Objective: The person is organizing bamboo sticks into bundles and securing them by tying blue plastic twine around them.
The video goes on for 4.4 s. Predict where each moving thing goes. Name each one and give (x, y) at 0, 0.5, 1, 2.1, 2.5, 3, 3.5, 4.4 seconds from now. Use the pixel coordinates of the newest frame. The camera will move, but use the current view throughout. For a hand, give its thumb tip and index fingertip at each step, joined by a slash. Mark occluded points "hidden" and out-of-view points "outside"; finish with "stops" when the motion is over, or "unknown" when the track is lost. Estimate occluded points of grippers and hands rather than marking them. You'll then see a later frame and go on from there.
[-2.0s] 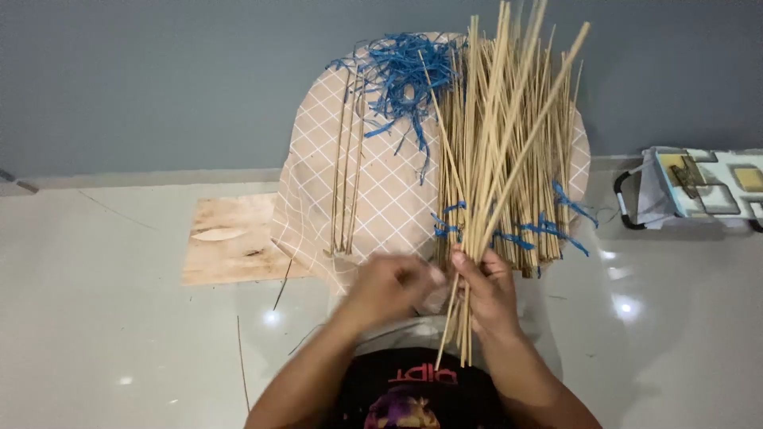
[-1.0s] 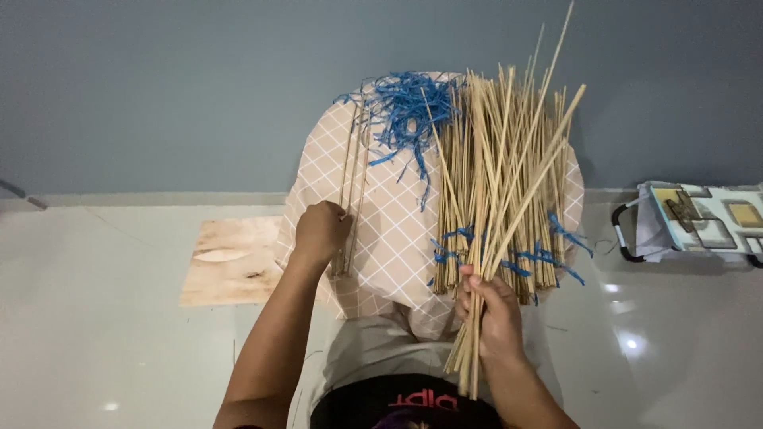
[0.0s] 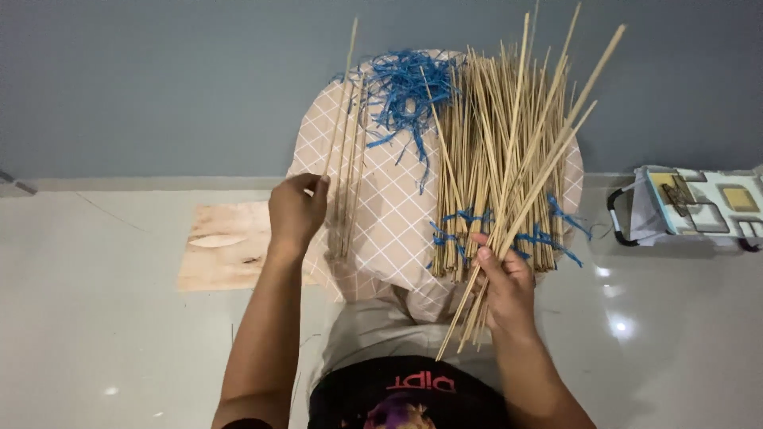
loose bunch of bamboo sticks: (517, 203) (504, 207) (485, 197) (509, 202) (517, 198) (515, 198) (498, 192) (507, 204)
left hand: (323, 180)/(323, 186) (344, 192)/(336, 188) (429, 288)/(430, 277) (398, 238)/(401, 235) (378, 241)/(384, 241) (338, 187)/(333, 178) (458, 309)/(444, 322) (337, 199)/(336, 200)
right hand: (484, 251)/(478, 238) (471, 255)/(465, 245) (459, 251)/(452, 245) (470, 251)/(464, 242) (477, 247)/(468, 240) (475, 251)/(468, 252) (454, 254)/(453, 254) (485, 252)/(476, 243)

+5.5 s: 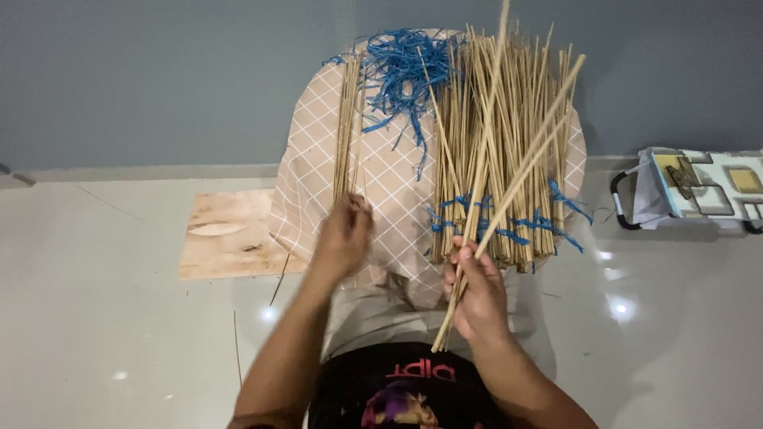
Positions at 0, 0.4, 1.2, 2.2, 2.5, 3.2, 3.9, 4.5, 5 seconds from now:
loose bunch of bamboo sticks: (491, 203) (493, 197) (512, 208) (512, 247) (512, 246) (472, 222) (434, 240) (400, 261) (464, 233)
left hand: (368, 214)/(372, 211) (336, 177)/(331, 182) (440, 277)/(439, 272) (343, 176)/(337, 177) (353, 179)/(338, 173) (421, 238)/(436, 243) (380, 297)/(399, 307) (411, 278)/(411, 283) (326, 195)/(359, 191)
right hand: (465, 249)/(454, 240) (469, 248)/(457, 236) (448, 253)/(442, 251) (478, 248)/(465, 243) (472, 251)/(458, 245) (414, 279)/(409, 280) (416, 293)/(400, 293) (410, 298)/(398, 280) (450, 285)/(434, 263)

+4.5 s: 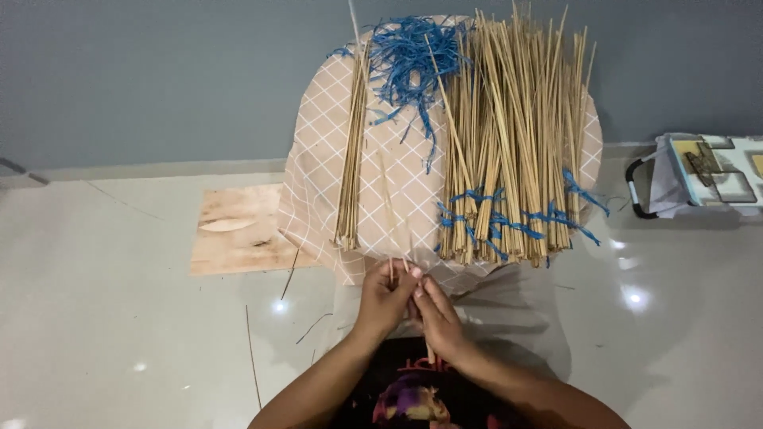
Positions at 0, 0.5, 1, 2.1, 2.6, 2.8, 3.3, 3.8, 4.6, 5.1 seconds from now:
loose bunch of bamboo sticks: (405, 256) (472, 227) (458, 217) (455, 198) (448, 202) (450, 204) (409, 193) (325, 147) (343, 149) (343, 149)
left hand: (417, 273)/(417, 278) (330, 191)/(363, 186) (322, 119)/(336, 102) (323, 155)/(325, 155) (330, 166)/(327, 169) (336, 166)/(335, 168) (424, 283)/(430, 269) (327, 158)/(323, 153) (325, 155)/(329, 158) (326, 147)/(329, 157)
right hand: (416, 293)/(404, 275) (456, 279)/(440, 258) (450, 279)/(433, 263) (448, 278)/(433, 266) (448, 280)/(430, 271) (449, 280)/(431, 270) (425, 292)/(414, 283) (416, 303)/(401, 296) (447, 160)/(456, 158) (465, 205)/(462, 199)

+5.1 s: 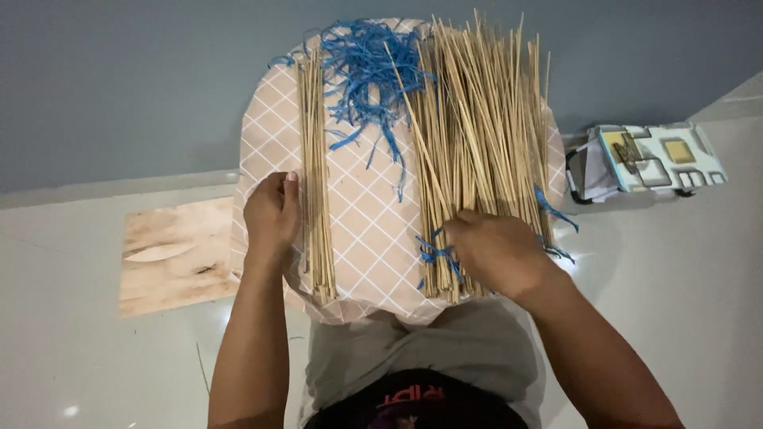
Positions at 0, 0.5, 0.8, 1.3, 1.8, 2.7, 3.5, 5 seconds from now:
bundle of bamboo sticks: (444, 173) (457, 179) (479, 185) (574, 36) outside (420, 172) (456, 177) (510, 163)
piece of blue plastic twine: hidden hidden hidden hidden hidden (450, 278) (465, 271) (499, 271)
left hand: (292, 175)/(295, 182) (295, 179)/(297, 187) (295, 179)/(296, 187) (296, 186)/(296, 191) (290, 203)/(293, 204) (444, 247)/(453, 212) (478, 284)/(475, 283) (452, 267)/(456, 263)
right hand: (456, 234)/(451, 225) (444, 233)/(438, 223) (498, 273)/(491, 240) (735, 4)/outside outside (453, 295)/(432, 292) (460, 278)/(487, 255) (487, 281)/(513, 250)

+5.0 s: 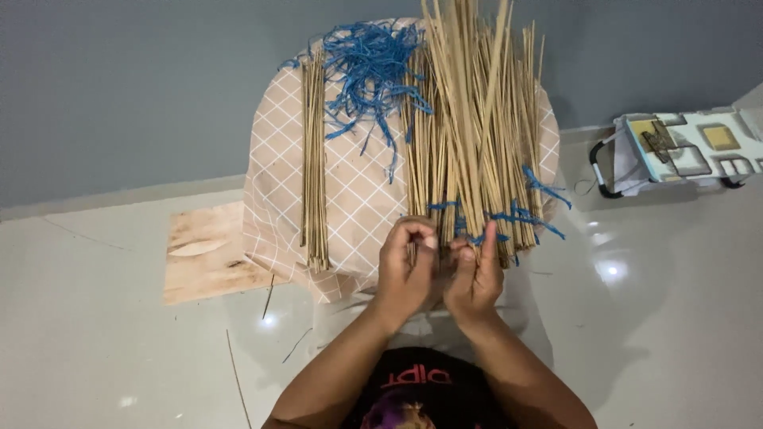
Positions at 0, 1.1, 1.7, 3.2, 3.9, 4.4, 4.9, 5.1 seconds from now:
bundle of bamboo sticks: (467, 131) (420, 131) (467, 134) (196, 198) (248, 156) (316, 146) (322, 154) (322, 158)
piece of blue plastic twine: (477, 240) (459, 240) (483, 232) (376, 271) (522, 255) (531, 260) (530, 263) (533, 266)
left hand: (430, 235)/(434, 231) (443, 244)/(441, 233) (442, 260)/(447, 254) (253, 203)/(286, 239) (239, 140)/(272, 160) (315, 133)/(310, 132) (318, 145)/(314, 149) (324, 142)/(312, 149)
right hand: (469, 251)/(492, 221) (462, 264)/(483, 229) (494, 249)/(499, 208) (415, 287)/(401, 264) (536, 236)/(528, 229) (543, 243)/(539, 235) (540, 246)/(536, 239) (543, 249)/(539, 240)

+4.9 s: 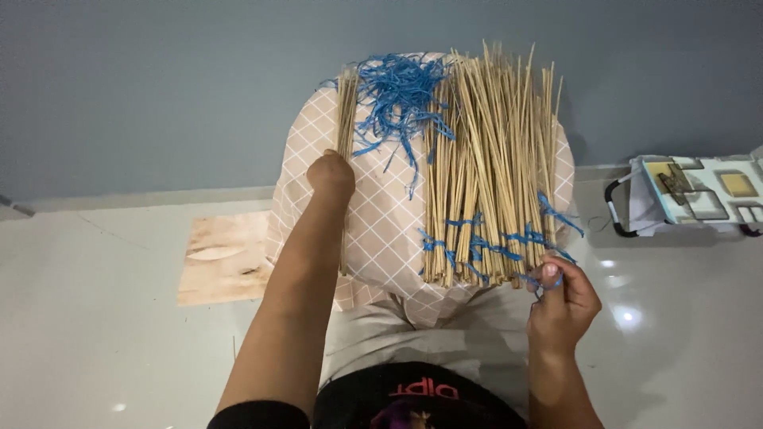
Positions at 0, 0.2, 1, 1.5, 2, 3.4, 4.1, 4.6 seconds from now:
piece of blue plastic twine: (540, 284) (542, 287) (427, 137) (437, 114) (447, 127) stops
bamboo stick bundle with blue tie: hidden hidden hidden (516, 159) (522, 154) (475, 145) (584, 162) (525, 176)
left hand: (339, 161)/(335, 165) (346, 158)/(334, 164) (351, 161)/(329, 173) (349, 154)/(332, 170) (337, 154)/(322, 174) (474, 272)/(472, 257) (470, 283)/(472, 275) (464, 293)/(457, 286)
right hand: (550, 268)/(546, 262) (553, 271)/(549, 263) (447, 141)/(444, 141) (451, 105)/(429, 82) (549, 219)/(542, 211) (472, 288)/(536, 250) (498, 242)/(497, 214) (473, 247)/(472, 231)

